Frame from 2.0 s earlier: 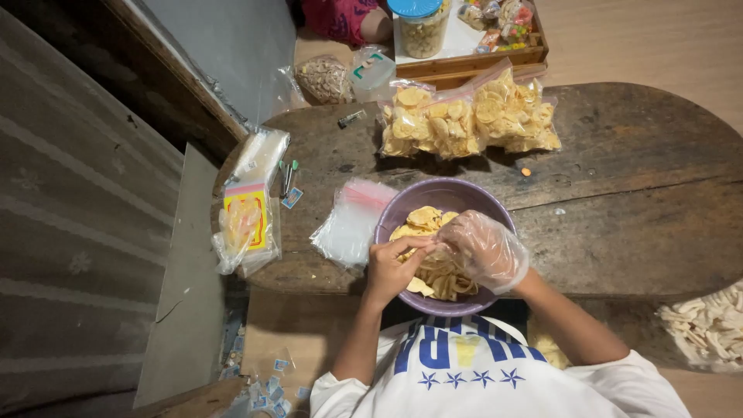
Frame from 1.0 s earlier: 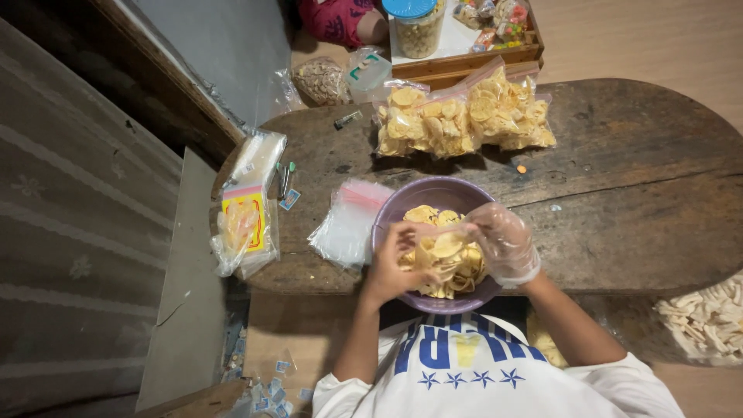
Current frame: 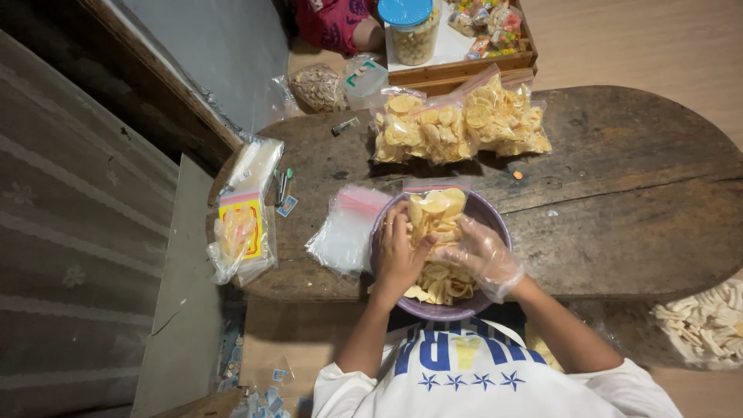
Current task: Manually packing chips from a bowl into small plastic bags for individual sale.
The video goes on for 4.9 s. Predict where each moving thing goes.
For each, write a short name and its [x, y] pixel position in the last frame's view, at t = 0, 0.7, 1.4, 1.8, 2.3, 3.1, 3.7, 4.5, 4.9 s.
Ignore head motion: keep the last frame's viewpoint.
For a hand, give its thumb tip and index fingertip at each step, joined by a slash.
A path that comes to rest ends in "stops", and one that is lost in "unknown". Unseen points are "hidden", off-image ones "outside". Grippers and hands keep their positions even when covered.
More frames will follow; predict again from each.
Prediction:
clear zip bag of chips: [435, 221] [475, 84] [472, 90] stops
clear zip bag with pink seal: hidden hidden hidden [348, 223] [404, 234] [407, 217] [403, 224] stops
left hand: [437, 235]/[416, 221] [363, 227]/[350, 214] [365, 227]/[352, 215] [336, 230]/[335, 223] [396, 238]/[406, 236] [393, 237]/[398, 221] [439, 249]/[430, 238] [441, 256]/[434, 240] [433, 254]/[432, 245]
right hand: [431, 261]/[439, 214] [478, 105]/[491, 95] [481, 153]/[499, 124] [433, 264]/[436, 244] [433, 234]/[422, 221] [440, 222]/[436, 203] [431, 234]/[436, 230] [431, 241]/[437, 237] [428, 245]/[436, 240]

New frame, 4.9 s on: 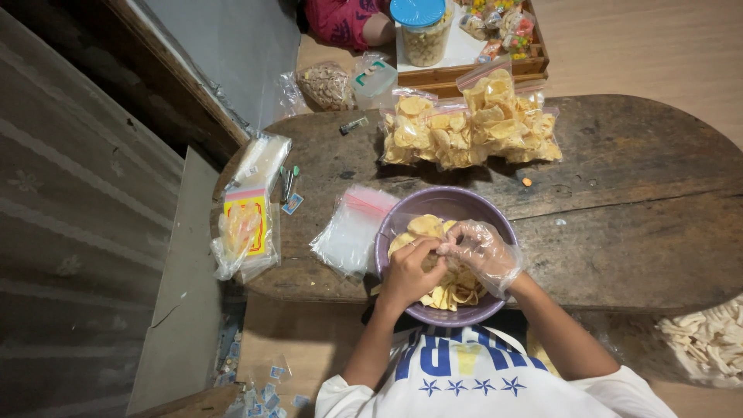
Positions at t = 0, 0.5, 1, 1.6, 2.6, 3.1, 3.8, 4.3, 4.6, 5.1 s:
clear zip bag with pink seal: [418, 231] [424, 242] [424, 253] [431, 252] [415, 245] [415, 245] [383, 244] [343, 246] stops
left hand: [442, 261]/[442, 252] [429, 251]/[433, 249] [430, 258]/[431, 257] [451, 263]/[458, 220] [438, 253]/[456, 235] [432, 258]/[455, 238] [409, 233]/[388, 219] [362, 238]/[334, 226] [363, 238]/[336, 226] [367, 238]/[341, 225]
right hand: [438, 252]/[447, 247] [449, 241]/[459, 242] [450, 253]/[440, 234] [440, 255]/[431, 245] [426, 263]/[418, 248] [427, 266]/[419, 249] [457, 252]/[448, 234] [452, 291]/[443, 266] [445, 287]/[443, 259] [449, 293]/[443, 267]

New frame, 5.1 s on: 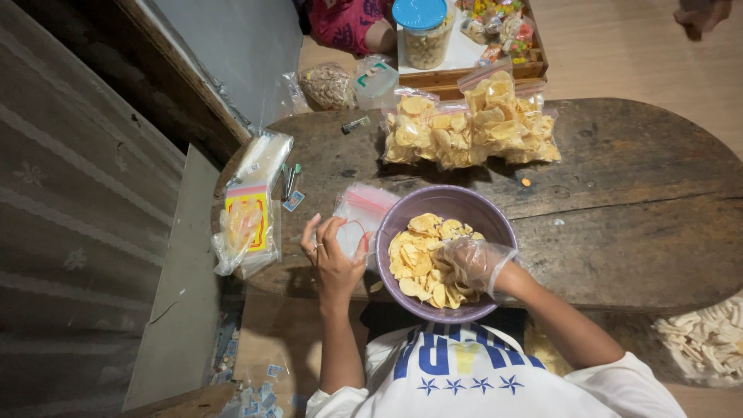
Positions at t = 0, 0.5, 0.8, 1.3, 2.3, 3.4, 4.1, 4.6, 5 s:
clear zip bag with pink seal: [349, 239] [351, 239] [352, 238] [353, 239] [421, 232] [350, 234] [370, 249] [375, 247] [382, 246]
left hand: [368, 234]/[343, 220] [369, 233]/[344, 219] [370, 233]/[346, 219] [371, 235]/[345, 218] [441, 244]/[414, 210] [379, 231]/[346, 208] [401, 251]/[373, 229] stops
right hand: [448, 290]/[442, 265] [451, 296]/[445, 272] [441, 282]/[438, 262] [446, 267]/[439, 256] [453, 218]/[450, 211] [451, 238]/[450, 234] [447, 262]/[450, 254] [425, 235]/[412, 216] [426, 234]/[422, 225]

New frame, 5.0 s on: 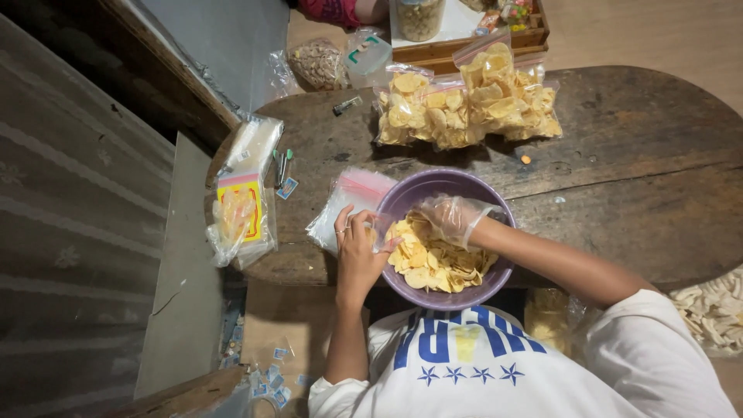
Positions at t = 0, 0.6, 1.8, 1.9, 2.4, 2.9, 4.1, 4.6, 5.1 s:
clear zip bag with pink seal: [377, 235] [395, 233] [443, 231] [445, 232] [442, 234] [436, 234] [389, 236] stops
left hand: [401, 241]/[373, 217] [414, 243]/[392, 216] [458, 247]/[431, 212] [453, 252]/[434, 215] [461, 251]/[437, 217] [451, 253]/[432, 218] [413, 242]/[380, 220] stops
right hand: [423, 218]/[419, 209] [427, 223]/[428, 208] [455, 221]/[456, 206] [456, 222]/[457, 202] [453, 223]/[451, 213] [450, 228]/[441, 221] [426, 269]/[421, 236] [424, 266]/[423, 238] [423, 261]/[426, 239]

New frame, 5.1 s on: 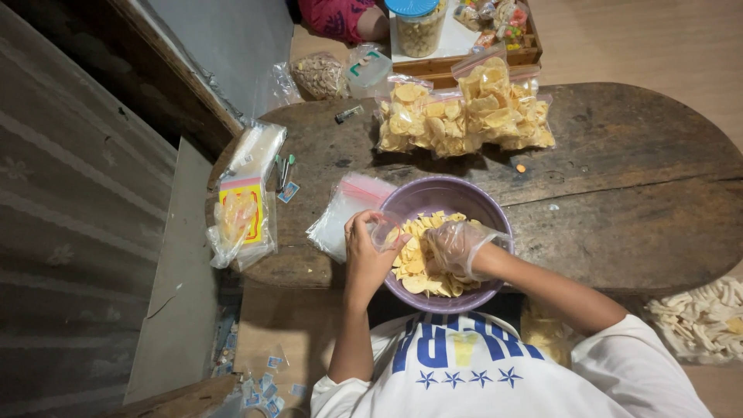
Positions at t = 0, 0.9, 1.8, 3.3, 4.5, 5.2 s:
clear zip bag with pink seal: [389, 235] [390, 233] [393, 232] [439, 228] [444, 228] [445, 231]
left hand: [411, 241]/[379, 218] [412, 240]/[380, 219] [412, 241]/[382, 215] [439, 249]/[432, 209] [463, 243]/[439, 209] [463, 251]/[439, 215]
right hand: [422, 261]/[424, 241] [416, 254]/[422, 247] [435, 235]/[443, 244] [460, 227]/[466, 231] [449, 226]/[455, 221] [443, 235]/[453, 225]

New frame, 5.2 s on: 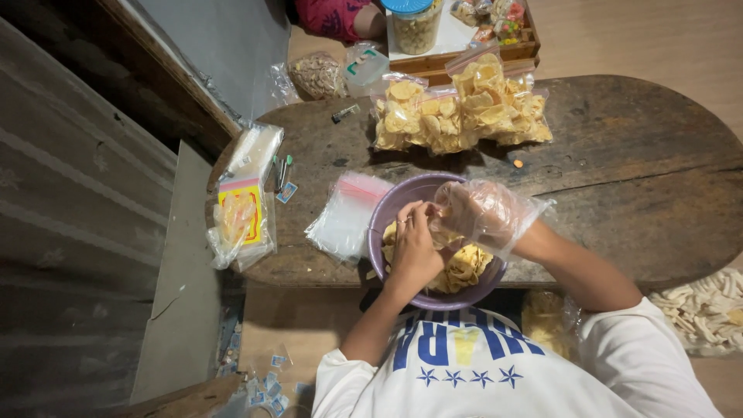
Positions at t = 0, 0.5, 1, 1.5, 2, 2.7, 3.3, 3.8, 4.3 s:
clear zip bag with pink seal: [441, 228] [438, 229] [432, 229] [430, 230] [441, 237] [436, 243] [433, 245] [433, 242] [427, 228]
left hand: [458, 248]/[433, 211] [458, 247]/[433, 214] [434, 242]/[418, 202] [454, 250]/[412, 195] [444, 271]/[434, 234] [447, 265]/[439, 233] [440, 253]/[437, 234] [442, 255]/[431, 228] [440, 241]/[419, 205]
right hand: [440, 232]/[449, 221] [438, 226]/[445, 211] [421, 225]/[425, 204] [432, 218]/[431, 206] [474, 201]/[456, 195] [478, 201]/[442, 220] [451, 240]/[435, 243] [437, 240]/[434, 236] [426, 235]/[427, 233]

